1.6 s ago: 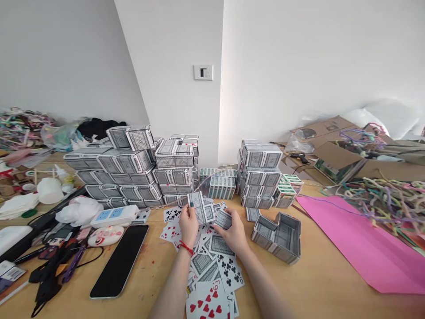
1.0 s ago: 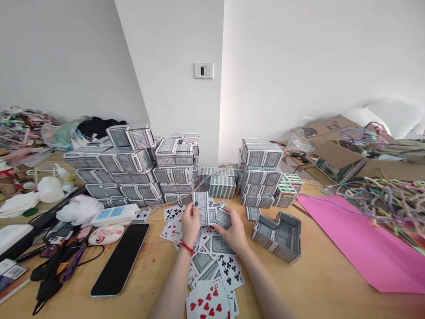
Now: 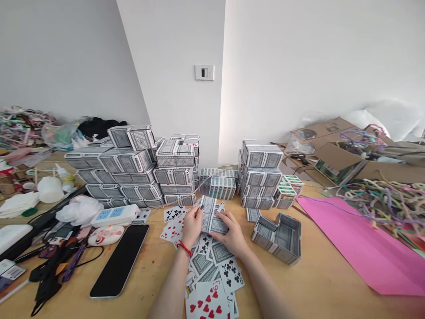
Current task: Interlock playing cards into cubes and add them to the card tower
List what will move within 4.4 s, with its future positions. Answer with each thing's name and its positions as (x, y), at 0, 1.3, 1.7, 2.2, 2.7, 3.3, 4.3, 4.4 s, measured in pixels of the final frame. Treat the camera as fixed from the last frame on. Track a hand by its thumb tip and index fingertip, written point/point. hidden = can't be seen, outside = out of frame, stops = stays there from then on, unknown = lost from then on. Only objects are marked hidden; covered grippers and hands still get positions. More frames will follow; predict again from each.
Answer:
interlocked playing card piece: (209, 215) (209, 214) (211, 215) (210, 214) (211, 214) (205, 206) stops
black-suit playing card: hidden hidden hidden hidden hidden (219, 229) (223, 228) (225, 220)
left hand: (202, 210)/(205, 207) (200, 208)/(202, 208) (202, 208)/(204, 210) (200, 209)/(203, 208) (202, 209)/(205, 207) (196, 205)/(197, 205) stops
right hand: (211, 234)/(214, 216) (217, 226)/(223, 205) (221, 220)/(222, 208) (221, 220)/(221, 211) (221, 220)/(220, 211) (225, 222)/(227, 212) (231, 214)/(231, 220) (232, 211)/(232, 215)

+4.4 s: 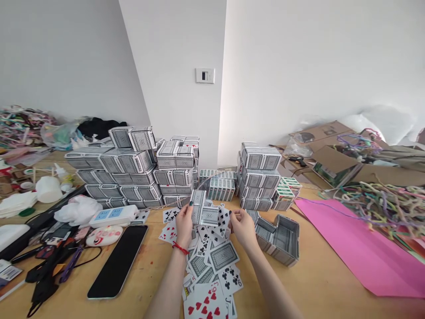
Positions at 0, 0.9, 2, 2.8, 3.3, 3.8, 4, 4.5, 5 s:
interlocked playing card piece: (203, 209) (201, 214) (203, 216) (206, 220) (207, 221) (211, 222) (211, 223) stops
black-suit playing card: (224, 222) (220, 209) (221, 210) (218, 216) (219, 217) (220, 219) hidden hidden hidden
left hand: (192, 205)/(195, 205) (195, 209)/(195, 200) (196, 209)/(197, 201) (198, 211)/(199, 203) (199, 211)/(200, 204) (200, 212)/(202, 205) (203, 213)/(205, 207) stops
right hand: (231, 213)/(231, 217) (231, 211)/(225, 206) (234, 212)/(226, 208) (231, 219)/(221, 213) (230, 215)/(223, 213) (225, 218)/(229, 226) stops

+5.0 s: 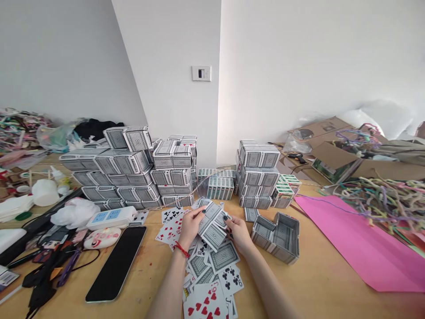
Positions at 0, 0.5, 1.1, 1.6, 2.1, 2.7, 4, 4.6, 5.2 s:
interlocked playing card piece: (212, 224) (216, 225) (216, 230) (216, 232) (216, 233) (216, 234) (214, 235) (209, 219) (207, 212)
left hand: (204, 214)/(207, 207) (204, 212)/(209, 209) (203, 219)/(208, 212) (204, 220)/(208, 213) (205, 223)/(208, 214) (206, 225)/(209, 216) (205, 219)/(207, 217) (198, 212)/(197, 204) (196, 211)/(193, 198)
right hand: (224, 218)/(230, 228) (227, 215)/(227, 218) (226, 218)/(223, 219) (225, 218)/(223, 221) (225, 217)/(223, 221) (222, 217)/(224, 226) (221, 219)/(226, 229) (224, 216)/(222, 223) (232, 262)/(225, 236)

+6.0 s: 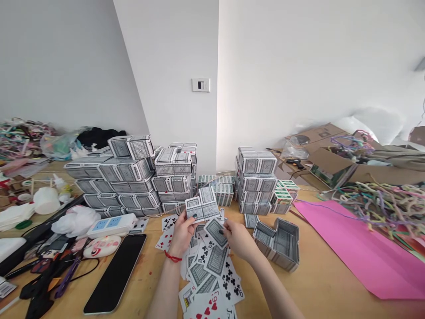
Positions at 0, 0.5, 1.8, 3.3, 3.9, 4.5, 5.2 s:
interlocked playing card piece: (203, 206) (207, 209) (203, 205) (204, 205) (209, 210) stops
grey-backed playing card: (216, 232) (225, 216) (221, 225) (218, 231) (221, 237) (221, 235) (221, 229)
left hand: (196, 217)/(193, 206) (205, 223)/(206, 216) (199, 219)/(196, 219) (202, 222)/(200, 218) (205, 224)/(201, 223) (207, 225)/(205, 222) (209, 223)/(208, 220)
right hand: (225, 231)/(226, 234) (229, 217)/(227, 220) (226, 226)/(225, 233) (225, 233)/(225, 240) (229, 237)/(230, 244) (227, 233)/(228, 241) (223, 224)/(223, 230)

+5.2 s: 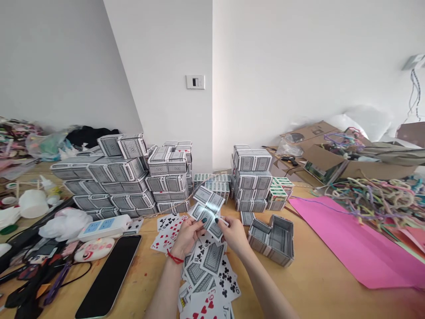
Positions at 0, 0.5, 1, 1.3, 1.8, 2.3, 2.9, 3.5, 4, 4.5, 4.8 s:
interlocked playing card piece: (207, 210) (205, 216) (205, 217) (205, 217) (206, 217) (205, 217) (206, 217) (204, 218) (204, 218) (198, 213) (198, 211)
left hand: (206, 222)/(204, 219) (199, 223)/(200, 224) (203, 227)/(201, 229) (203, 227)/(202, 229) (204, 227)/(202, 230) (206, 227)/(204, 230) (206, 227)/(206, 226) (208, 225)/(209, 219) (208, 226)/(209, 220) (202, 220)/(202, 214) (200, 219)/(200, 215)
right hand: (219, 222)/(220, 228) (221, 220)/(220, 224) (225, 219)/(222, 226) (224, 219)/(222, 226) (223, 220)/(221, 225) (223, 220)/(221, 225) (224, 219)/(221, 223) (222, 220)/(220, 226) (221, 220)/(219, 227) (211, 247)/(217, 224) (218, 265)/(219, 236)

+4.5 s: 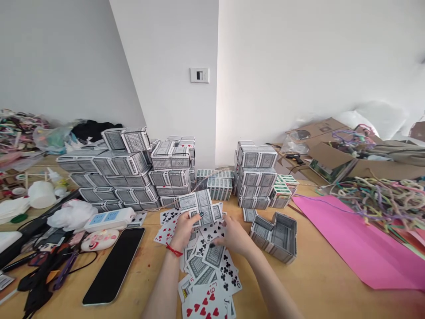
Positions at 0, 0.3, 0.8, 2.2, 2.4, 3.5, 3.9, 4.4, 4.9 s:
interlocked playing card piece: (200, 208) (200, 206) (201, 208) (198, 210) (193, 215) (199, 212) (201, 215) (204, 219) (205, 221)
grey-backed playing card: (214, 253) (214, 251) (217, 253) (222, 216) (221, 219) (225, 216) (225, 223) (227, 229) (227, 225)
left hand: (204, 215)/(204, 210) (202, 214)/(202, 210) (203, 215)/(202, 209) (196, 217)/(197, 206) (192, 218)/(195, 206) (198, 219)/(198, 211) (200, 220)/(201, 210) (203, 221)/(203, 210) (204, 220)/(203, 211)
right hand: (213, 242)/(219, 219) (219, 259)/(220, 231) (221, 244)/(226, 227) (227, 212)/(225, 205) (225, 213)/(222, 206) (230, 212)/(224, 203) (227, 217)/(219, 209) (231, 219)/(220, 217) (229, 219)/(225, 217)

